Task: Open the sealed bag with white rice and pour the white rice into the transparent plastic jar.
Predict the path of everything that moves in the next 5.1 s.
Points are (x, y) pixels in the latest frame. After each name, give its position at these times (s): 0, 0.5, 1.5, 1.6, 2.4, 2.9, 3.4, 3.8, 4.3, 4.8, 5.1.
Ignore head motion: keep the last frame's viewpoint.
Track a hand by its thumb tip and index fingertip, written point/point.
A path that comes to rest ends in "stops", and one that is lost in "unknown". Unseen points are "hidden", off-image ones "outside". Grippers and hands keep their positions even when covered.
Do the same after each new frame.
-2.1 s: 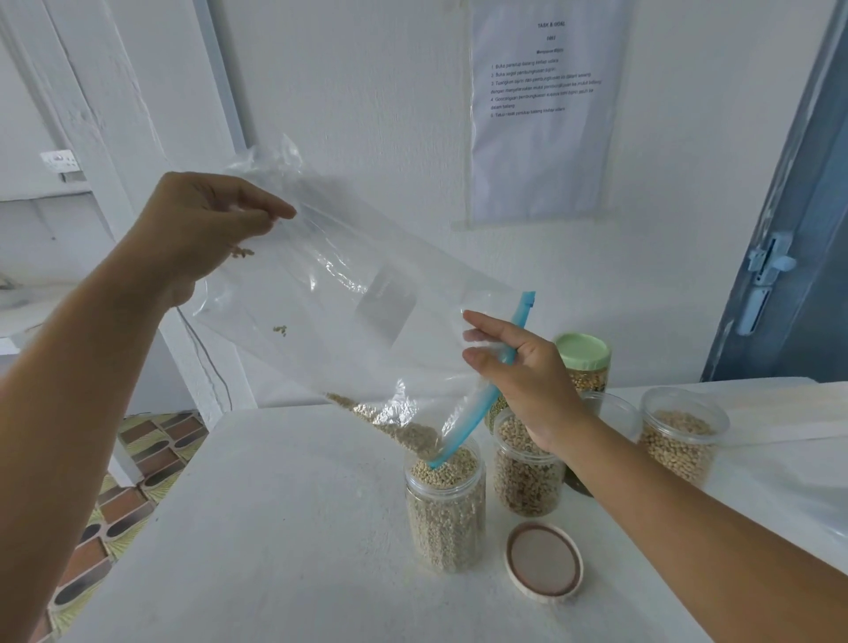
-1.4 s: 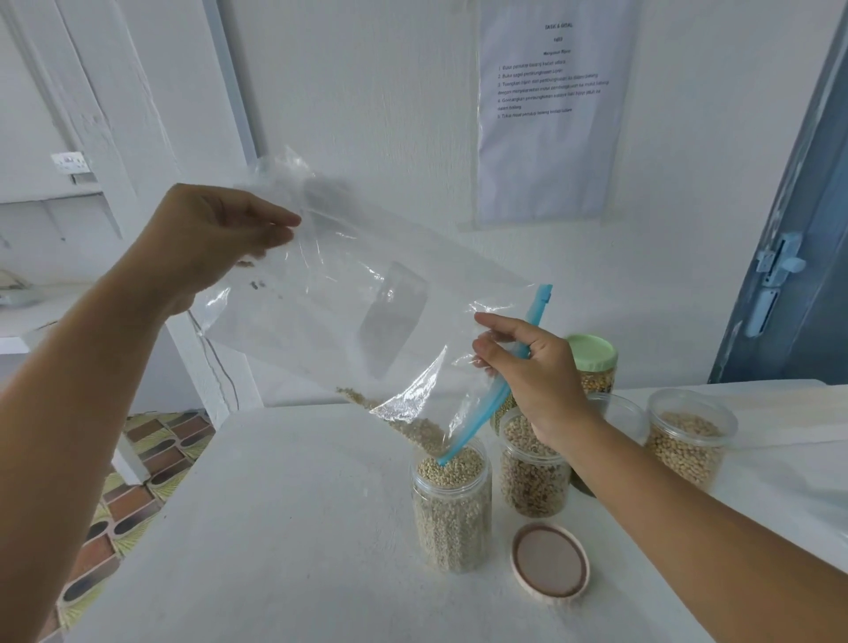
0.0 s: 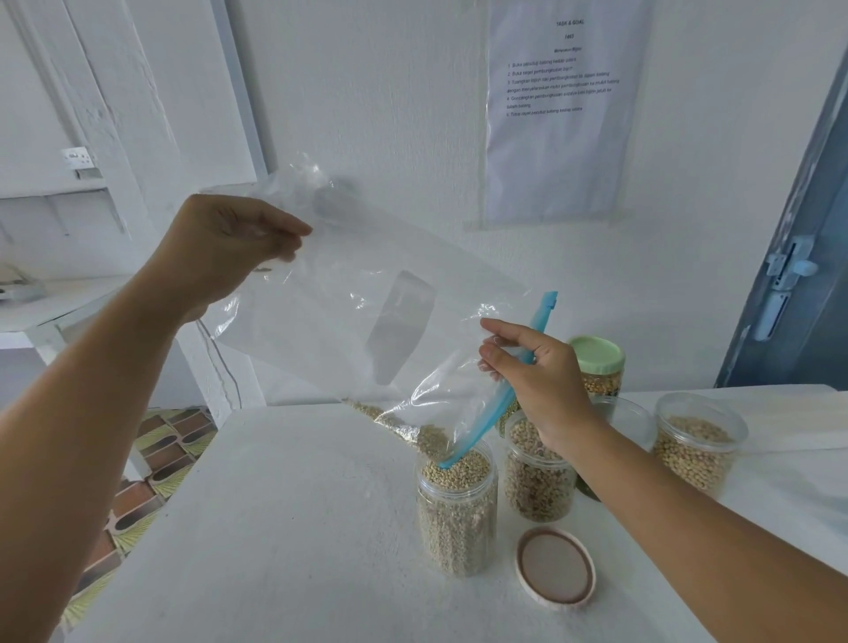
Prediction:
clear zip bag with blue seal: (386, 322) (383, 320) (382, 316) (384, 318) (389, 326) (392, 331) (394, 340) (410, 354) (410, 332) (409, 311) (413, 302)
left hand: (297, 239)/(307, 224) (293, 201)/(303, 183) (299, 196)/(311, 185) (301, 205)/(318, 192) (277, 264)/(291, 227) (277, 287)/(303, 262) (329, 463)/(332, 423) (367, 385)/(368, 360) (371, 359)/(369, 344) (361, 334)/(359, 318) (358, 323)/(358, 308)
right hand: (486, 349)/(483, 322) (484, 346)/(482, 319) (484, 344)/(483, 317) (485, 344)/(485, 317) (489, 348)/(488, 321) (488, 349)/(486, 321) (487, 345)/(485, 316) (487, 346)/(487, 319) (497, 346)/(494, 319) (507, 343)/(502, 321) (509, 341)/(506, 320)

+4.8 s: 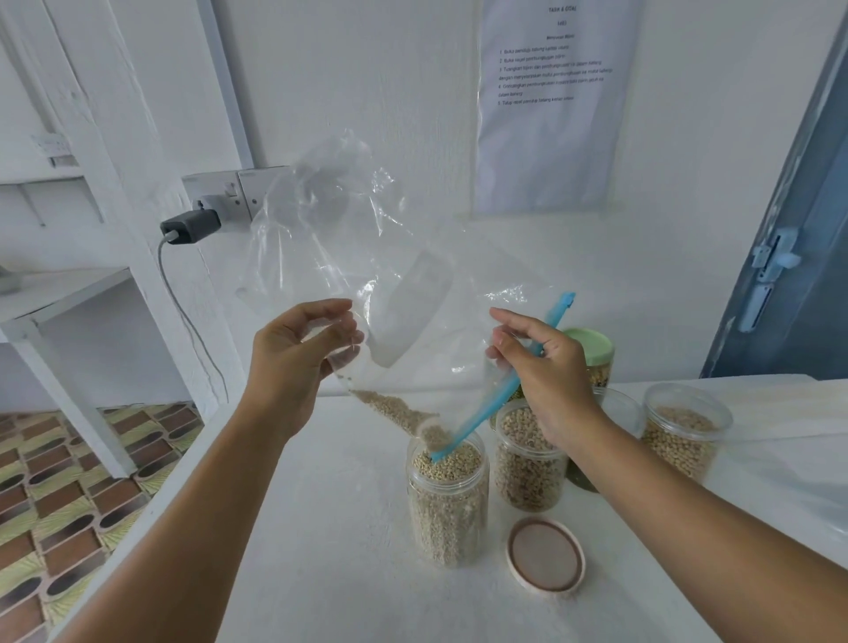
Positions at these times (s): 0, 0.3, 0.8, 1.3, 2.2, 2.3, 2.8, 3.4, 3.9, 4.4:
clear zip bag with blue seal: (400, 302) (404, 293) (408, 311) (406, 310) (408, 329) (409, 328) (411, 314) (419, 330) (423, 330) (429, 358)
left hand: (351, 326)/(349, 309) (348, 314)/(348, 299) (353, 327)/(351, 311) (352, 309)/(351, 295) (362, 319)/(361, 302) (370, 319)/(365, 303) (359, 302)/(358, 283) (380, 306)/(379, 290) (390, 303)/(393, 290) (395, 399)/(395, 343)
right hand: (499, 334)/(494, 312) (501, 332)/(498, 311) (504, 344)/(503, 319) (502, 345)/(501, 320) (492, 359)/(493, 329) (489, 362)/(491, 334) (497, 336)/(500, 312) (489, 368)/(496, 338) stops

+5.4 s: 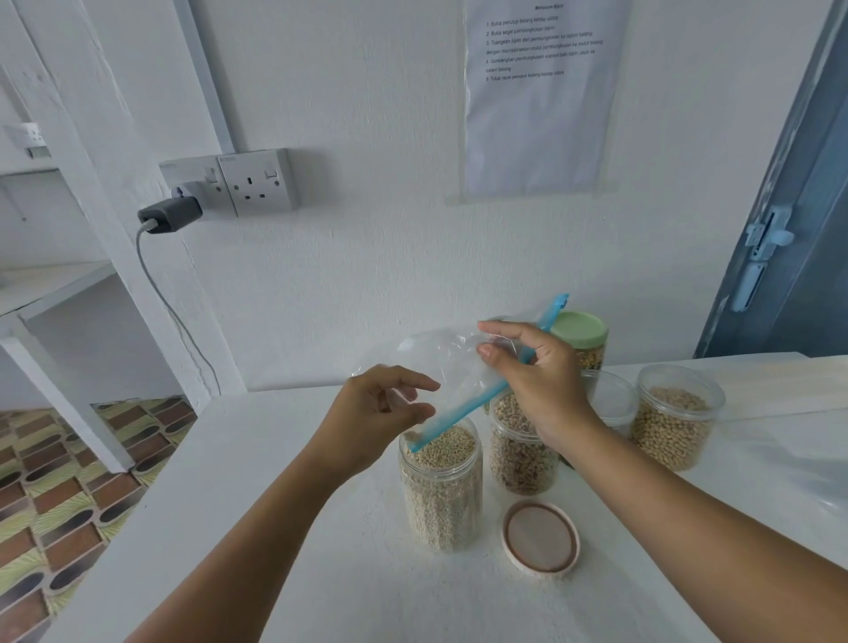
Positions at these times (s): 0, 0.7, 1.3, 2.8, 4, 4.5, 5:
clear zip bag with blue seal: (448, 379) (455, 377) (450, 373) (406, 354) (392, 350) (389, 337) (393, 335)
left hand: (430, 406)/(434, 386) (431, 414)/(438, 392) (438, 407)/(438, 388) (299, 320)/(301, 294) (286, 286)/(252, 259) (233, 263)/(251, 239) (225, 241)/(236, 252)
right hand: (483, 347)/(483, 325) (485, 349)/(486, 327) (478, 353)/(480, 330) (475, 344)/(462, 332) (472, 358)/(463, 346) stops

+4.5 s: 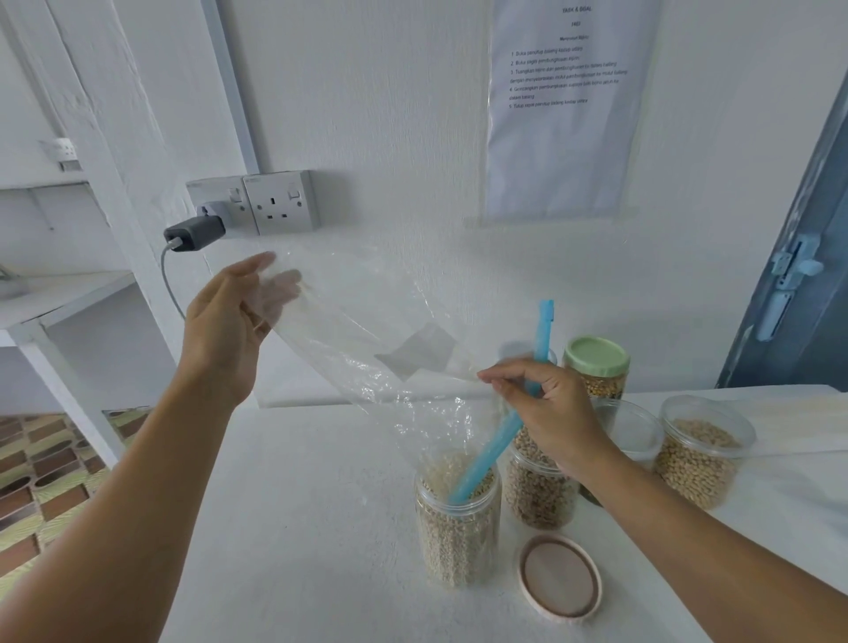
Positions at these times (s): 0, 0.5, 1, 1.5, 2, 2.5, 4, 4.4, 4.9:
clear zip bag with blue seal: (408, 362) (412, 360) (414, 362) (398, 342) (412, 371) (438, 388) (425, 380) (416, 368) (417, 368)
left hand: (255, 284)/(274, 260) (249, 262)/(259, 273) (269, 276)/(263, 263) (247, 262)/(226, 241) (280, 328)/(231, 323) (390, 370)/(333, 346) (317, 309)/(323, 314) (266, 282)/(265, 277) (246, 294)/(262, 267)

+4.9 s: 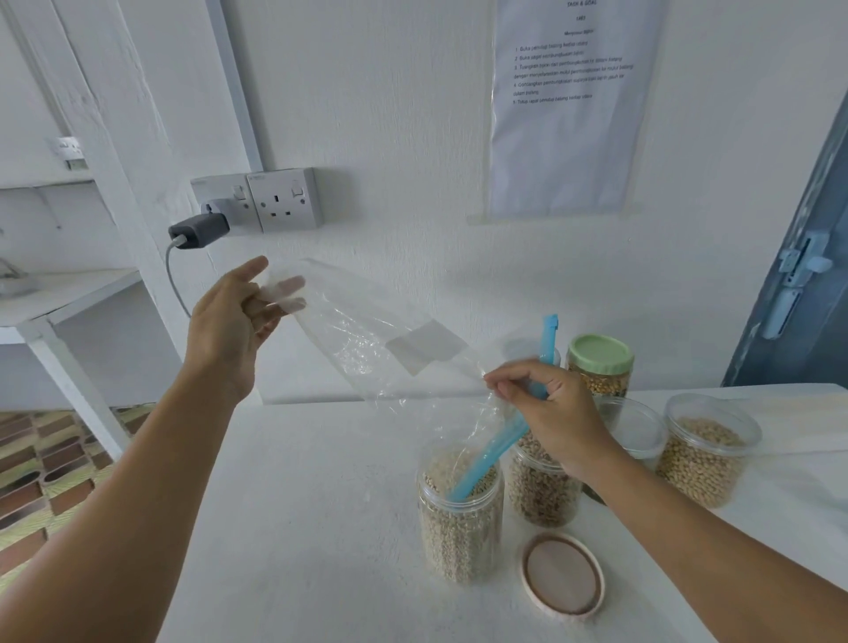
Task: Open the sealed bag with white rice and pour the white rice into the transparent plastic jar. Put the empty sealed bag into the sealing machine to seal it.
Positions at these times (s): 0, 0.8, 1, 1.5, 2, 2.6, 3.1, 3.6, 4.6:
clear zip bag with blue seal: (420, 365) (406, 378) (406, 369) (408, 360) (407, 364) (407, 352) (383, 354) (407, 368) (385, 296)
left hand: (250, 291)/(265, 264) (296, 296)/(302, 341) (302, 342)/(295, 317) (315, 313)/(286, 263) (312, 301)/(287, 280) (326, 273)/(314, 236) (283, 281)/(257, 261) (402, 290)/(414, 276) (317, 223)/(323, 207)
right hand: (499, 387)/(489, 380) (500, 388)/(487, 378) (502, 390)/(488, 381) (502, 391)/(487, 383) (502, 388)/(485, 384) (504, 387)/(486, 380) (502, 374)/(488, 360) (469, 346)/(447, 337) (446, 328)/(445, 288)

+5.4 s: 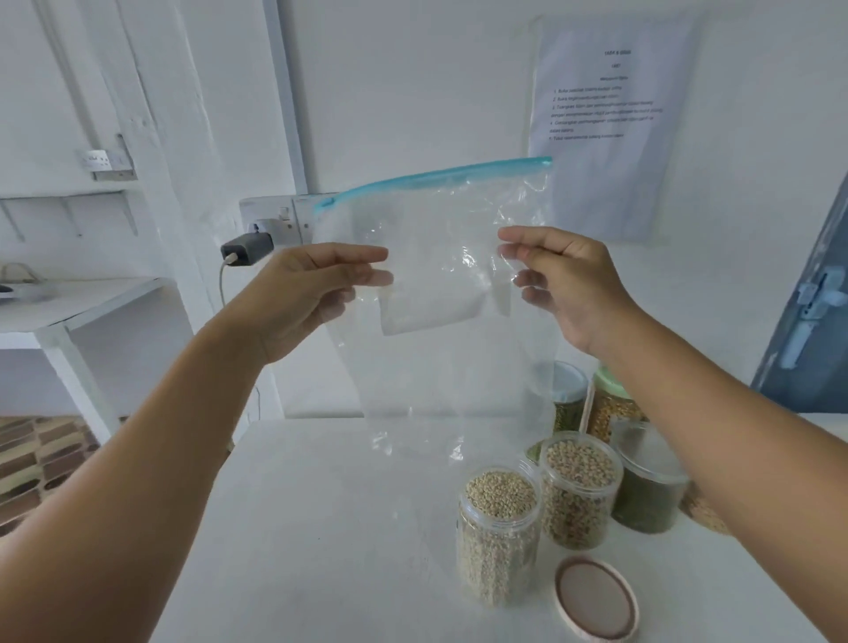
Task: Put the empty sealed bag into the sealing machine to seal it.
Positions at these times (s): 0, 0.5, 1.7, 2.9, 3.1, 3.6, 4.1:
clear zip bag with blue seal: (444, 312) (712, 427) outside outside outside outside outside
long white box: (825, 450) (825, 450) (825, 450) (825, 450) (831, 454) (844, 424) outside
left hand: (367, 273)/(382, 260) (630, 296)/(613, 276) outside/(819, 425) outside/(829, 447) (840, 474)/(837, 458) outside/(841, 402) outside
right hand: (518, 255)/(502, 238) (768, 290)/(763, 273) outside outside outside outside outside

